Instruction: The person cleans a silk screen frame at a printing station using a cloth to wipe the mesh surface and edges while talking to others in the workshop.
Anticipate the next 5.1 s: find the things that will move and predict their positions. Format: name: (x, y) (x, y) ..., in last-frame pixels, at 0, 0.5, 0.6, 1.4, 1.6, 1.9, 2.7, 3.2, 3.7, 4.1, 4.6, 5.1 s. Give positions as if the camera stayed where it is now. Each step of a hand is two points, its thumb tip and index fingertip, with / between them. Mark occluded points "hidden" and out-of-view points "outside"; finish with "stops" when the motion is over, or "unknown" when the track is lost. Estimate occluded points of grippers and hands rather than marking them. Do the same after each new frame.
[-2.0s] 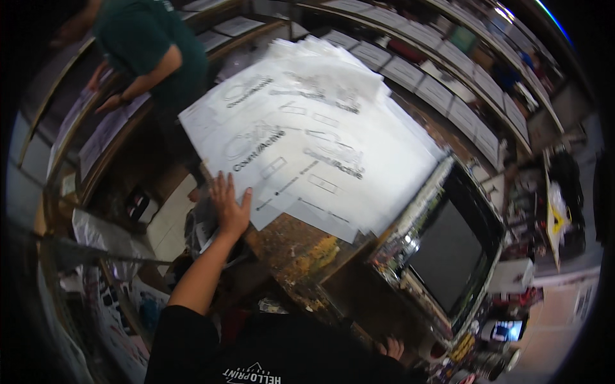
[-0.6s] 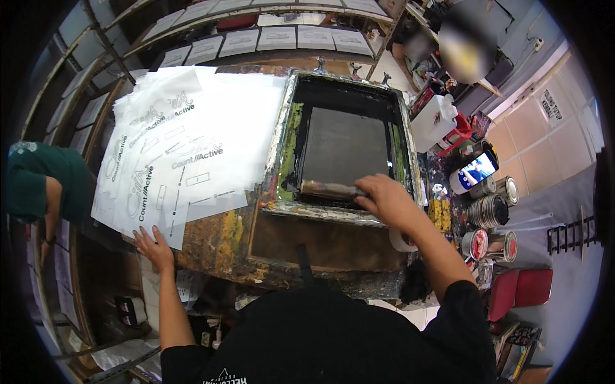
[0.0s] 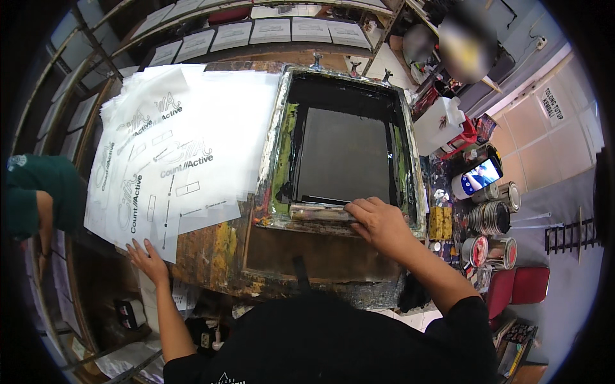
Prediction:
wooden silk screen frame: (341, 154) (341, 159) (342, 160) (344, 152) (346, 157) (351, 158) (344, 148) (346, 141) (341, 133) (347, 144) (341, 151) (344, 152)
wooden squeegee: (332, 211) (343, 110) (342, 105) (339, 211) (338, 211) (340, 211) (346, 213) (342, 205) (337, 201) (343, 205) (337, 208) (334, 208)
small dark wiping pad: hidden hidden hidden hidden hidden (496, 268) hidden hidden hidden hidden (425, 158) (338, 185)
left hand: (146, 242)/(132, 240) (145, 245)/(132, 242) (145, 245)/(131, 242) (317, 241)/(306, 198) (317, 237)/(306, 202) (319, 238)/(307, 203) (324, 235)/(321, 205) (331, 227)/(325, 193) (329, 224)/(326, 193) (329, 225)/(325, 193) (318, 230)/(316, 201) (311, 233)/(315, 206)
right hand: (353, 223)/(351, 207) (356, 121)/(354, 109) (357, 113)/(354, 101) (327, 227)/(329, 208) (398, 248)/(403, 232) (491, 271)/(494, 263) (460, 274)/(467, 270) (468, 199)/(472, 189) (423, 151)/(422, 140) (429, 157)/(430, 150) (430, 164)/(431, 156) (350, 188)/(344, 182)

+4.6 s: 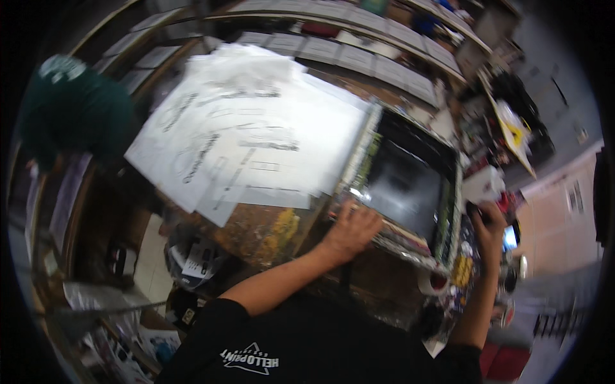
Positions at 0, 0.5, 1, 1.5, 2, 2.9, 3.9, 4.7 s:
wooden silk screen frame: (406, 187) (412, 187) (405, 177) (400, 175) (400, 176) (406, 182) (411, 177) (414, 188)
wooden squeegee: (392, 231) (391, 230) (394, 225) (387, 218) (391, 226) (395, 232) (395, 228) (390, 234)
small dark wiping pad: (474, 210) (402, 212) (375, 202) hidden hidden hidden (415, 224) (397, 214)
left hand: (370, 245)/(381, 219) (364, 245)/(381, 222) (373, 234)/(381, 220) (375, 234)/(383, 217) (376, 235)/(383, 218) (374, 236)/(384, 220) (373, 235)/(383, 222) (360, 242)/(377, 222)
right hand: (476, 216)/(478, 210) (410, 217)/(408, 211) (382, 204)/(382, 203) (423, 227)/(423, 222) (408, 216)/(407, 214) (432, 235)/(429, 232) (419, 229)/(419, 226) (404, 221)/(402, 218)

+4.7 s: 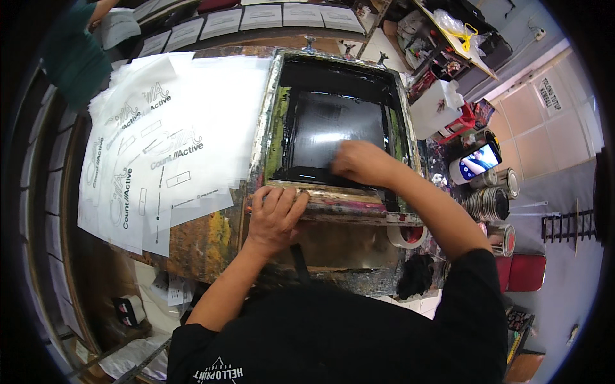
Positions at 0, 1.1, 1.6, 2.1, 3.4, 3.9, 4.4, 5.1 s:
wooden silk screen frame: (338, 136) (348, 139) (353, 146) (344, 139) (335, 132) (343, 138) (352, 133) (357, 128)
wooden squeegee: (329, 199) (331, 195) (333, 196) (330, 197) (326, 202) (328, 203) (339, 191) (337, 192)
small dark wiping pad: (333, 170) (379, 184) (480, 257) hidden hidden hidden hidden hidden
black ink-stained rag: (415, 276) (415, 276) (415, 276) (417, 273) (324, 176) (393, 183) (431, 268) hidden
left hand: (298, 219)/(305, 194) (309, 218)/(301, 191) (308, 219)/(301, 190) (312, 220)/(304, 191) (301, 212)/(311, 202) (306, 217)/(308, 201) (312, 213)/(307, 180) (310, 215)/(297, 175)
right hand: (344, 175)/(341, 172) (378, 183)/(373, 180) (482, 262)/(485, 254) (408, 286)/(417, 265) (331, 182)/(320, 178) (405, 192)/(399, 191) (443, 268)/(422, 256) (400, 204)/(387, 195)

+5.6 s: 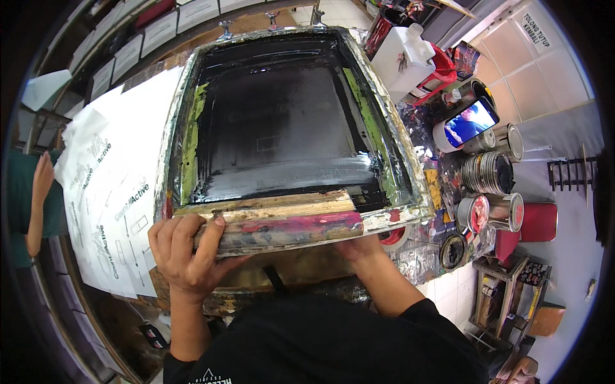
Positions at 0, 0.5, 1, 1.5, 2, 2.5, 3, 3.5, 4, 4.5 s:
wooden silk screen frame: (279, 130) (281, 132) (274, 133) (282, 129) (284, 135) (283, 138) (270, 141) (266, 144) stops
wooden squeegee: (273, 218) (272, 221) (269, 226) (270, 219) (269, 220) (270, 222) (272, 228) (270, 229) stops
black ink-stained rag: hidden hidden hidden hidden (325, 282) (414, 262) (412, 254) (405, 261) stops
left hand: (247, 250)/(218, 220) (250, 250)/(217, 221) (253, 252)/(222, 225) (245, 247)/(214, 215) (255, 247)/(234, 227) (257, 244)/(236, 225) (246, 239)/(248, 235) (245, 241)/(249, 237) stops

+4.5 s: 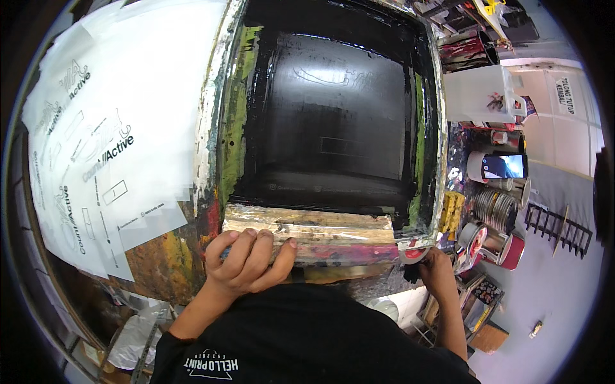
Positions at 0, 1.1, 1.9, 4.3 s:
wooden silk screen frame: (327, 125) (340, 124) (336, 124) (339, 100)
wooden squeegee: (310, 235) (318, 225) (317, 222) (311, 239)
black ink-stained rag: (412, 272) (425, 277) stops
left hand: (282, 246)/(287, 244) (288, 244)/(288, 227) (276, 238)/(290, 228) (158, 321)/(164, 313)
right hand: (422, 265)/(420, 257) (428, 220)/(413, 194) (408, 212)/(394, 192) (249, 321)/(240, 315)

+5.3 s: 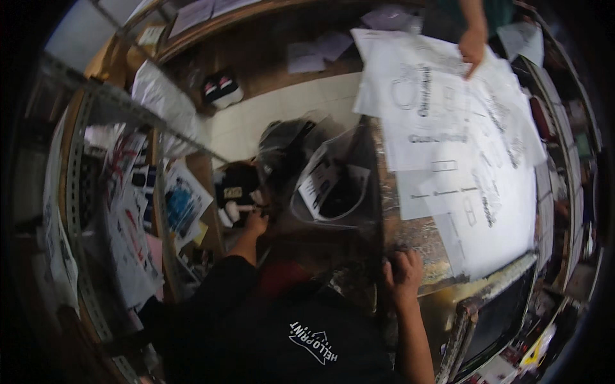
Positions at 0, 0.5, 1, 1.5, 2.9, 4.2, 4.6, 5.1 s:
beige cloth: (234, 211) (234, 211) hidden hidden hidden (384, 249) (389, 256) (378, 243)
left hand: (269, 216)/(262, 212) (274, 219)/(273, 211) (265, 203)/(262, 199) (260, 199)/(255, 197) (248, 191)/(239, 191) (405, 288)/(430, 248) (421, 289)/(439, 251) (415, 283)/(437, 244)
right hand: (385, 264)/(391, 258) (382, 267)/(393, 260) (373, 267)/(386, 257) (373, 279)/(386, 271) (368, 274)/(381, 270) (402, 302)/(425, 292) (427, 306)/(434, 304) (441, 295)/(432, 293)

